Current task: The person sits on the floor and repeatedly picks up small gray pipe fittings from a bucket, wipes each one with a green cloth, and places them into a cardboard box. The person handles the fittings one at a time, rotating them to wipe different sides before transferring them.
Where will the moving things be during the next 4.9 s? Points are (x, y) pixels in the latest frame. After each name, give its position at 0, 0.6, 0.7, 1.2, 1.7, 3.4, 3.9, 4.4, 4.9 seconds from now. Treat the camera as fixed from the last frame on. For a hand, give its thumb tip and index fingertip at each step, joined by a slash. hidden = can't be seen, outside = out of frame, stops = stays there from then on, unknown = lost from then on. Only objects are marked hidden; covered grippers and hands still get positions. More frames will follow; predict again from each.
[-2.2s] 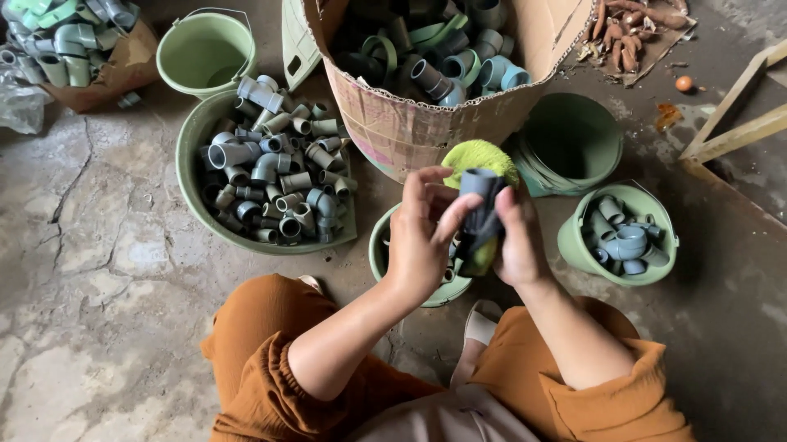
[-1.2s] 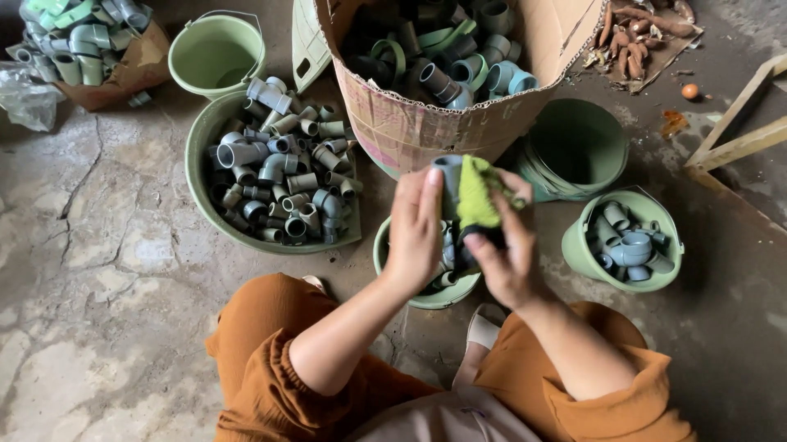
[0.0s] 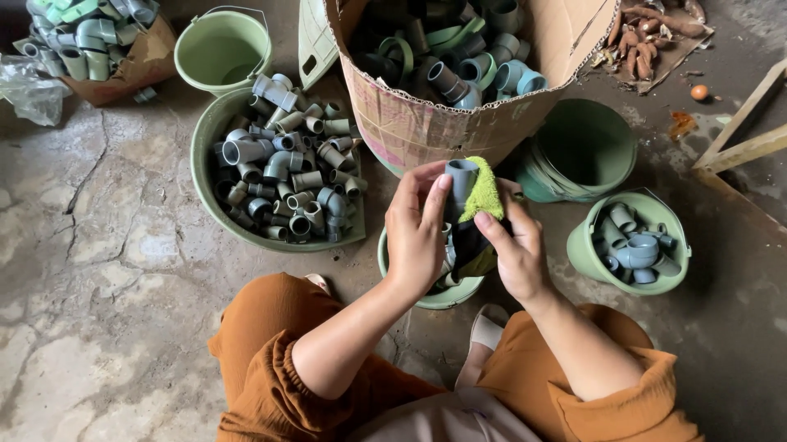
green and black cloth: (483, 203) (487, 196) (484, 191) (483, 192) (495, 230) (588, 162) (599, 159) (575, 165) (520, 195)
blue-gray straight pipe fitting: (460, 183) (467, 178) (461, 187) (457, 188) (469, 200) hidden hidden hidden hidden
gray-green straight pipe fitting: hidden hidden hidden hidden hidden (453, 243) (453, 215) (453, 197) (482, 169)
left hand: (449, 176)/(448, 165) (471, 188)/(454, 166) (481, 200)/(458, 174) (480, 204)/(454, 168) (485, 210)/(480, 177) (569, 87)/(569, 88) (404, 245)/(403, 238) (440, 197)/(435, 206) (475, 186)/(447, 185)
right hand: (478, 211)/(484, 174) (482, 207)/(485, 174) (475, 211)/(484, 172) (472, 213)/(478, 176) (488, 198)/(476, 189) (592, 143)/(601, 122) (605, 139)/(611, 121) (580, 144)/(585, 125) (506, 176)/(517, 153)

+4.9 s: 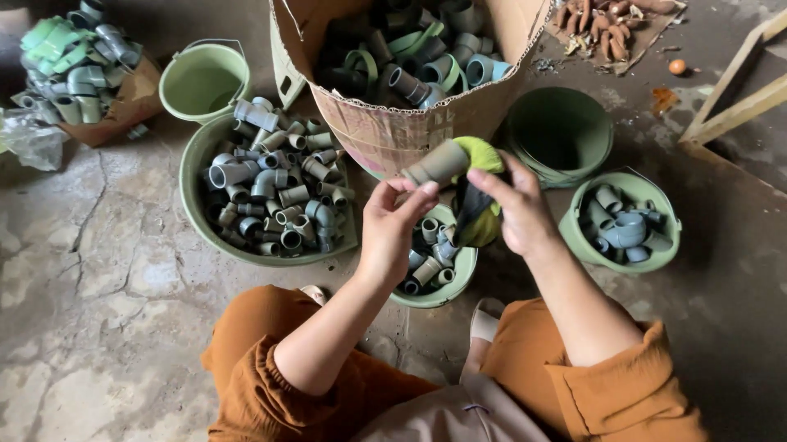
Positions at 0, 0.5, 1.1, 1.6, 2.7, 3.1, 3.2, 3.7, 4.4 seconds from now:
green and black cloth: (481, 187) (453, 188) (438, 181) (424, 211) (444, 193) (434, 191) (430, 193) (429, 197) (436, 194)
gray-green straight pipe fitting: (437, 166) (417, 202) (403, 190) (354, 164) (410, 186) (400, 185) (400, 183) (401, 192) (405, 200)
left hand: (434, 182)/(410, 185) (406, 192)/(419, 198) (406, 205)/(397, 181) (330, 159)/(360, 152) (402, 186)/(401, 179) (413, 188)/(391, 176) (398, 181)/(400, 175) (384, 181)/(394, 189) (398, 176)/(403, 190)
right hand: (463, 170)/(474, 147) (465, 177)/(462, 156) (445, 199)/(440, 177) (424, 229)/(419, 216) (436, 198)/(444, 169) (423, 215)/(432, 172) (426, 211)/(431, 168) (419, 209)/(424, 176) (429, 197)/(429, 172)

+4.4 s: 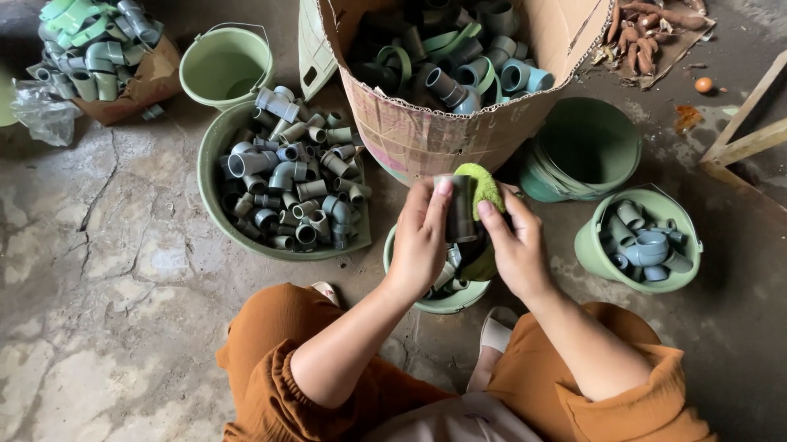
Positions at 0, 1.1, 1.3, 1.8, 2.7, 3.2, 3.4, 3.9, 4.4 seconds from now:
green and black cloth: (482, 203) (490, 193) (520, 192) (500, 205) (520, 180) (461, 214) (461, 225) (495, 211) (490, 185)
gray-green straight pipe fitting: (456, 207) (400, 177) (454, 197) (413, 169) hidden hidden hidden hidden hidden
left hand: (450, 181)/(448, 195) (400, 151)/(419, 161) (483, 219)/(468, 176) (440, 183)/(419, 163) (519, 170)/(493, 152) (444, 174)/(443, 179) (442, 195)/(447, 188) (497, 228)/(481, 186) (500, 211)/(465, 174)
right hand: (476, 204)/(475, 178) (482, 208)/(481, 193) (528, 184)/(532, 161) (497, 204)/(491, 186) (541, 163)/(526, 155) (502, 188)/(496, 175) (485, 218)/(493, 195) (500, 206)/(509, 181) (504, 168)/(495, 172)

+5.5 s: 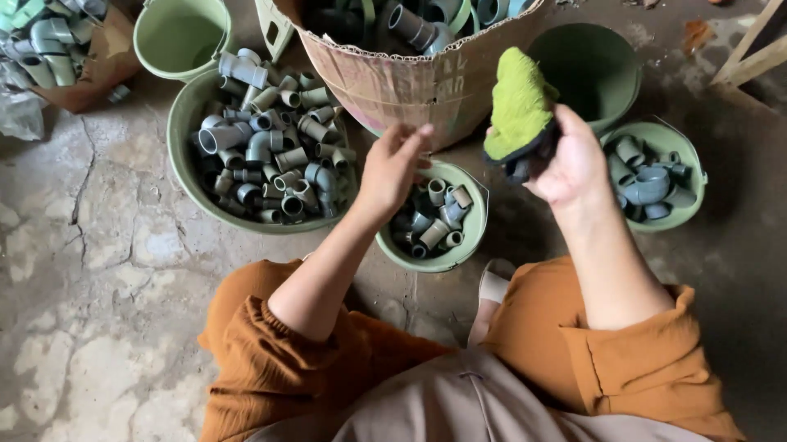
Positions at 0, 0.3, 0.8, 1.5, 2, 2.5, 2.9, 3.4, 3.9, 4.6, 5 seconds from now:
green and black cloth: (519, 113) (511, 116) (465, 115) (455, 123) (454, 137) (455, 145) (447, 148) (454, 142) (452, 144) (462, 133) (425, 155)
small gray pipe fitting: hidden hidden hidden (427, 136) (376, 113) (415, 132) (416, 143) (422, 136) (419, 142) (421, 151) (381, 125)
left hand: (432, 132)/(429, 137) (422, 227)/(417, 220) (422, 227)/(407, 216) (439, 140)/(432, 128) (377, 111)/(379, 105) (418, 143)/(401, 114) (440, 153)/(417, 129) (433, 146)/(413, 131) (434, 153)/(415, 140) (419, 133)/(423, 136) (359, 122)/(387, 134)
right hand: (534, 94)/(509, 99) (537, 84)/(509, 104) (452, 141)/(477, 83) (446, 147)/(461, 90) (438, 167)/(447, 126) (438, 167)/(455, 112) (433, 169)/(444, 106) (437, 164)/(451, 100) (431, 165)/(447, 103) (444, 154)/(453, 100) (444, 182)/(406, 164)

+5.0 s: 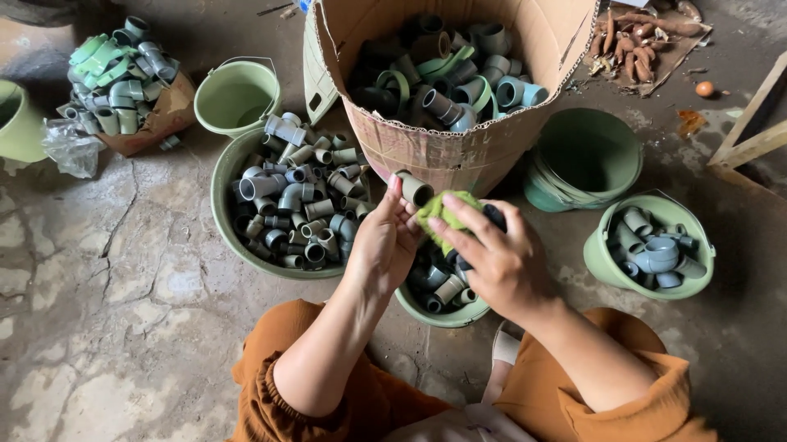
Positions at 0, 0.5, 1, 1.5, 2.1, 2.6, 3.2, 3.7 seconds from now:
green and black cloth: (453, 217) (473, 218) (466, 218) (546, 175) (582, 162) (578, 167) (561, 164) (507, 197)
small gray pipe fitting: (413, 189) (406, 182) (397, 173) (463, 83) hidden hidden hidden hidden
blue-gray pipe elbow: hidden hidden hidden hidden hidden hidden (491, 206) (450, 211)
left hand: (395, 185)/(417, 196) (450, 220)/(448, 187) (421, 183)/(410, 168) (490, 92)/(470, 103) (532, 187)/(523, 210) (427, 295)/(435, 270) (472, 203)/(467, 211) (417, 180)/(448, 178)
right hand: (467, 243)/(435, 224) (477, 238)/(461, 208) (481, 241)/(463, 215) (539, 167)/(550, 142) (579, 155)/(597, 155) (571, 156)/(586, 143) (551, 153)/(573, 146) (511, 201)/(510, 168)

